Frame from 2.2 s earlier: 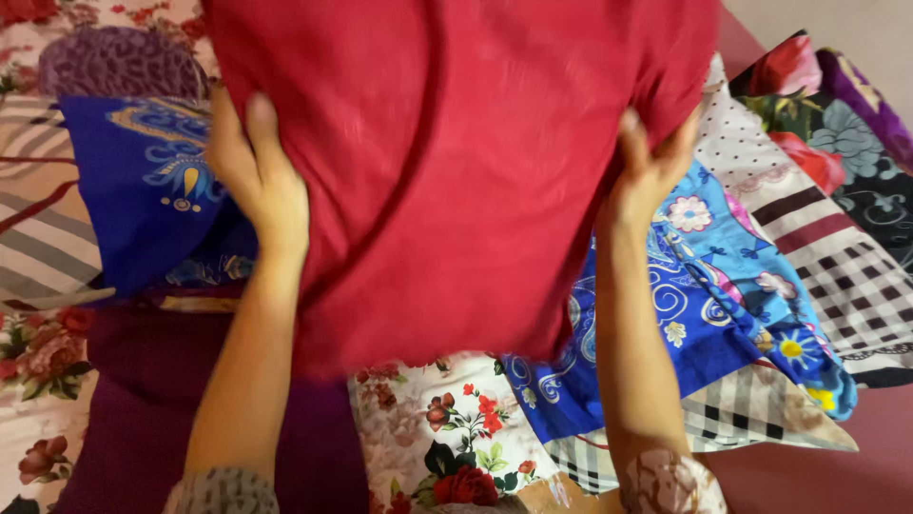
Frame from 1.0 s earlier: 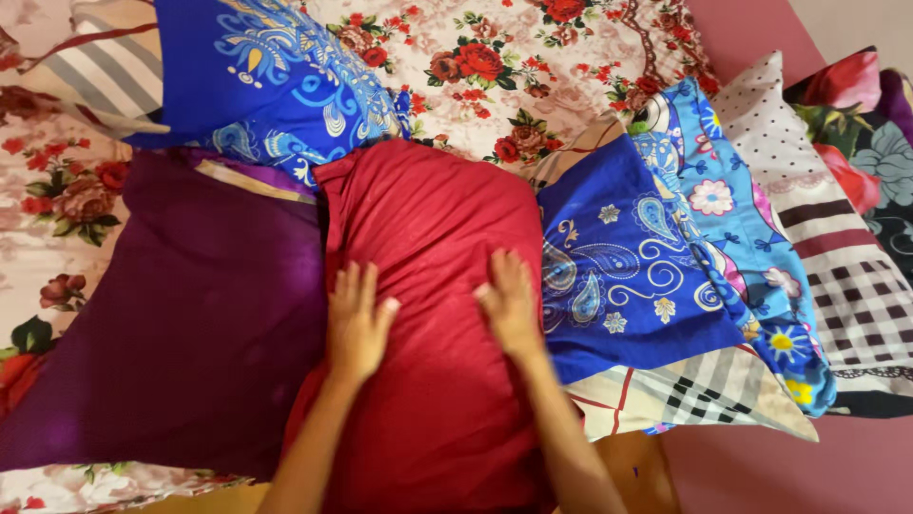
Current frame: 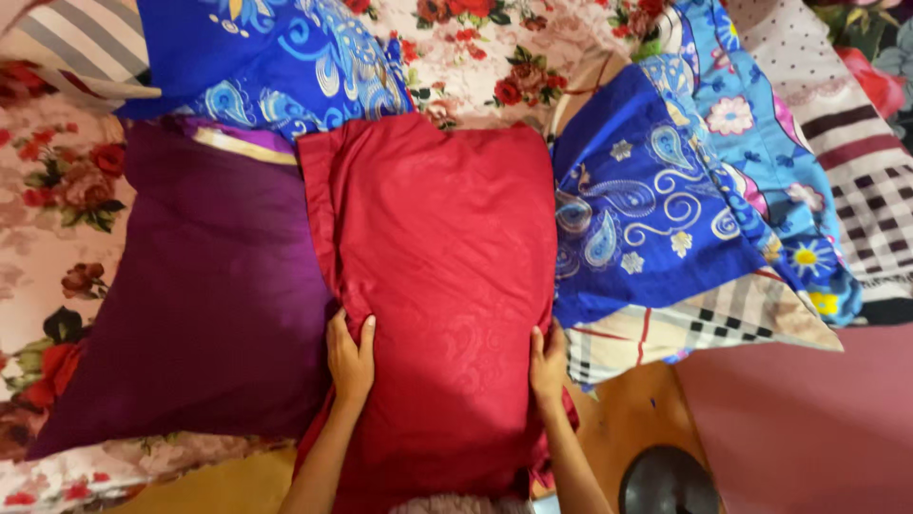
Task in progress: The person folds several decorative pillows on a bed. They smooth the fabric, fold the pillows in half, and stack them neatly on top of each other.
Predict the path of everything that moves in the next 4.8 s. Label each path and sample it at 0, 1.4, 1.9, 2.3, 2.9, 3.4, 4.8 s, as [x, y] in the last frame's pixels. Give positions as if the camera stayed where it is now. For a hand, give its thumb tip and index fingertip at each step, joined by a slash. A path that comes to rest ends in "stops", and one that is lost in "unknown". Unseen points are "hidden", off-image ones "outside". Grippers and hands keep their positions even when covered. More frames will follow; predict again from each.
red pillow: [439, 314] [439, 271] [432, 280] [433, 293] [435, 293] [434, 280] [435, 288]
left hand: [371, 316]/[344, 303] [431, 195]/[394, 164] [431, 188]/[399, 154] [423, 156]/[409, 143] [404, 139]/[380, 159] [328, 191]/[319, 173] [350, 307]/[332, 304]
right hand: [537, 325]/[553, 313] [492, 173]/[511, 142] [467, 174]/[477, 150] [439, 164]/[444, 147] [520, 159]/[534, 175] [526, 191]/[539, 172] [539, 306]/[514, 299]

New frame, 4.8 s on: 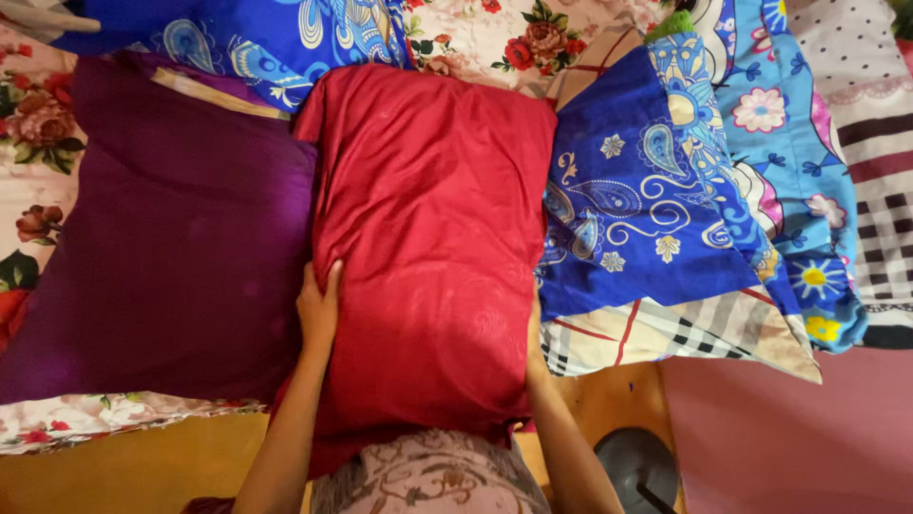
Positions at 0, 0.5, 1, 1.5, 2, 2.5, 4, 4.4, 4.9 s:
red pillow: [425, 257] [417, 288] [407, 286] [400, 284] [400, 283] [398, 283] [411, 305] [436, 285] [348, 252]
left hand: [334, 269]/[317, 263] [332, 280]/[291, 253] [377, 258]/[339, 213] [392, 240]/[358, 198] [407, 233]/[385, 193] [312, 253]/[299, 219] [331, 311]/[312, 279] [370, 268]/[380, 247] [220, 149]/[213, 125]
right hand: [532, 286]/[508, 276] [527, 289]/[537, 266] [483, 259]/[497, 224] [448, 241]/[469, 207] [483, 236]/[502, 207] [551, 258]/[552, 237] [530, 330]/[527, 312] [571, 308]/[589, 274] [218, 432]/[200, 366]

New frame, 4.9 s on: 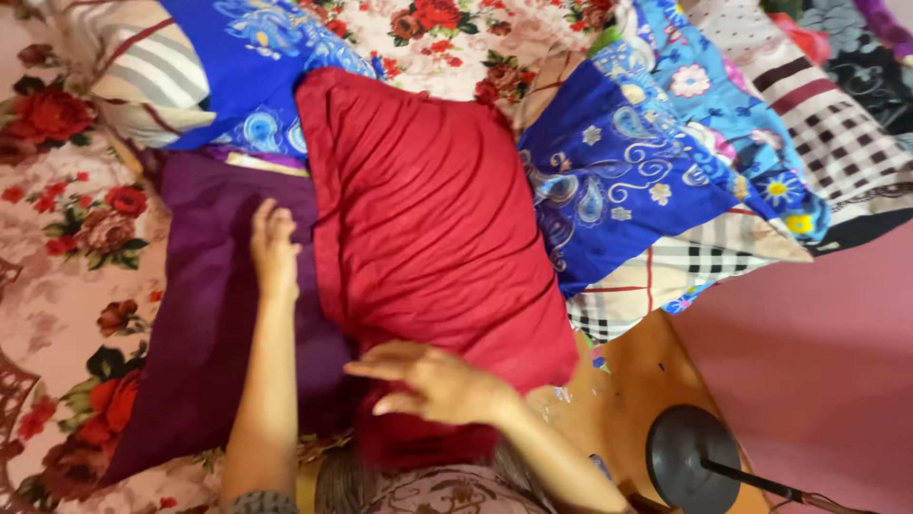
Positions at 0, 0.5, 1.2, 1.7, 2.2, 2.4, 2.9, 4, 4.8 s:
red pillow: [435, 250] [433, 258] [422, 216] [414, 199] [412, 184] [412, 176] [415, 163] [429, 208] [447, 241]
left hand: [286, 215]/[273, 199] [425, 260]/[393, 220] [402, 168]/[380, 124] [384, 123]/[351, 84] [357, 80]/[351, 79] [340, 63]/[330, 59] [374, 114]/[347, 76] [370, 229]/[333, 199] [419, 290]/[392, 258]
right hand: [371, 409]/[345, 361] [482, 239]/[502, 209] [450, 165]/[462, 138] [481, 139]/[492, 131] [453, 117]/[456, 116] [464, 90]/[469, 93] [493, 105]/[497, 94] [527, 214]/[537, 196] [508, 299]/[521, 273]

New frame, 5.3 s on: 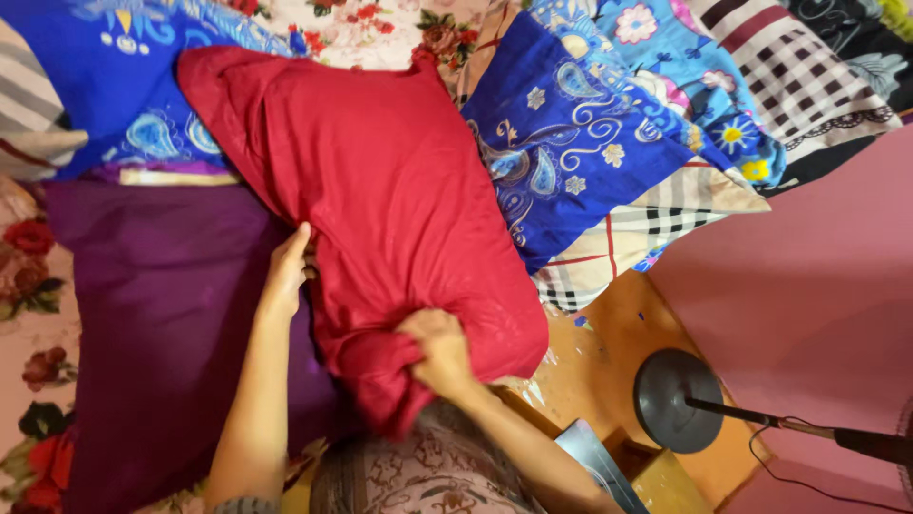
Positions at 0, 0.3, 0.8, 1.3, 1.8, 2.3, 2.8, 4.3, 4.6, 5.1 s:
red pillow: [392, 221] [475, 185] [512, 201] [479, 175] [498, 178] [521, 155] [512, 162] [536, 165] [544, 157] [544, 157]
light blue owl-print pillow: [678, 71] [678, 71] [678, 71] [678, 71] [678, 71] [678, 71] [678, 71] [678, 71] [613, 81] [662, 65]
left hand: [304, 231]/[315, 231] [332, 178]/[313, 160] [430, 54]/[398, 25] outside/[343, 9] [392, 45]/[378, 50] [522, 74]/[519, 28] [506, 65]/[507, 26] [543, 57]/[538, 13] [539, 37]/outside outside
right hand: [418, 360]/[402, 331] [650, 280]/[658, 246] [631, 253]/[638, 230] [666, 242]/[669, 228] [644, 164]/[641, 162] [597, 141]/[609, 111] [591, 153]/[598, 131] [647, 124]/[669, 102] [639, 161]/[688, 129] [705, 146]/[727, 131]

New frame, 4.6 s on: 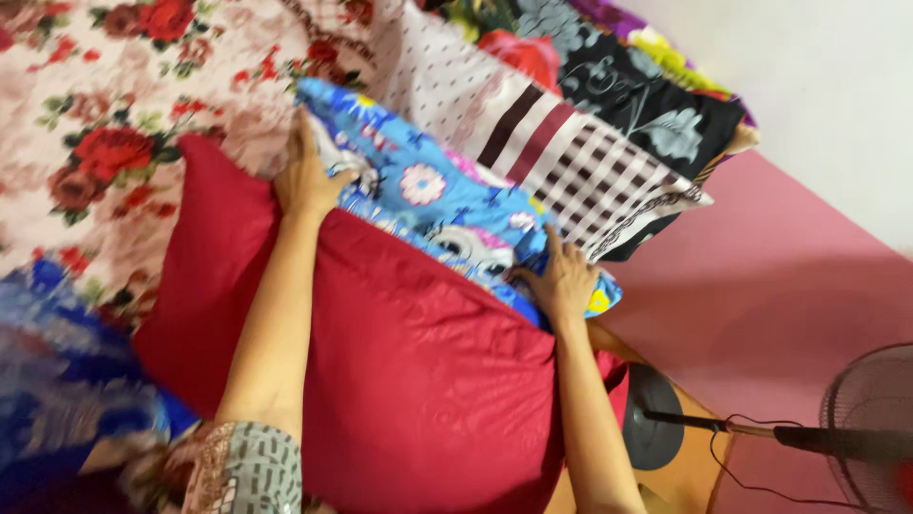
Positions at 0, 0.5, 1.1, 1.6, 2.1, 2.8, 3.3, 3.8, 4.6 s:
red pillow: [385, 364] [385, 364] [385, 364] [385, 364] [385, 364] [414, 299] [392, 283] [391, 311] [419, 287]
purple pillow: [74, 513] [74, 513] [74, 513] [74, 513] [74, 513] [74, 513] [74, 513] [74, 513] [173, 512]
blue paisley and plaid pillow: [428, 250] [428, 250] [428, 250] [438, 232] [458, 188] [447, 193] stops
light blue owl-print pillow: [449, 207] [490, 191] [504, 171] [497, 161] stops
left hand: [354, 174]/[298, 107] [376, 115]/[345, 80] [398, 155]/[348, 85] [379, 190]/[362, 167] [383, 146]/[345, 98] [342, 219]/[312, 176] [347, 257]/[311, 202] [376, 297]/[338, 254] [180, 511]/[138, 493]
right hand: [513, 273]/[552, 226] [568, 266]/[584, 245] [543, 247]/[562, 216] [515, 295]/[533, 278] [535, 242]/[558, 199] [551, 316]/[561, 284] [595, 325]/[595, 301] [449, 337]/[452, 298] [388, 440]/[392, 405]

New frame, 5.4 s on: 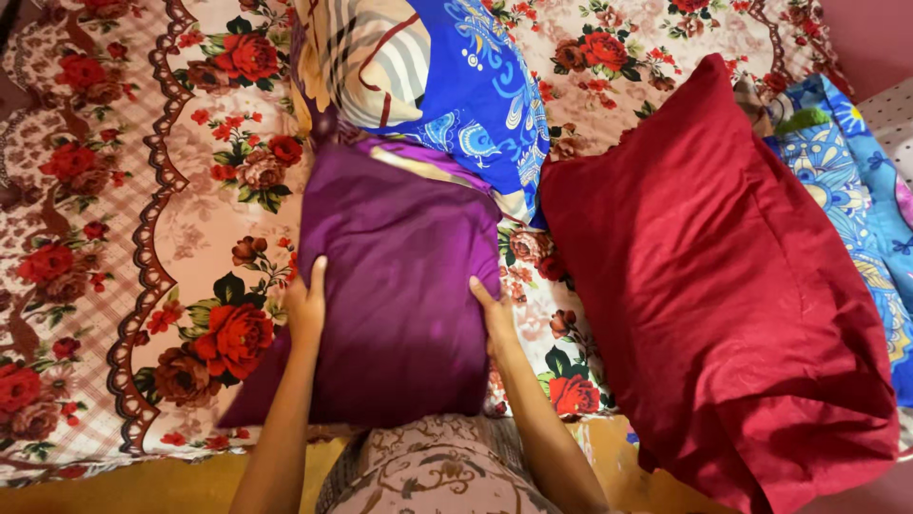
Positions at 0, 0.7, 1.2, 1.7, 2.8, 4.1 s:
purple pillow: [397, 286] [449, 324] [453, 312] [438, 322] [449, 291] [446, 304]
left hand: [319, 266]/[304, 274] [371, 281]/[357, 267] [438, 269]/[421, 232] [450, 254]/[434, 218] [442, 309]/[428, 269] [372, 289]/[354, 266]
right hand: [474, 278]/[478, 274] [534, 329]/[563, 309] [490, 282]/[517, 255] [482, 260]/[504, 231] [458, 317]/[472, 286] [565, 325]/[577, 310]

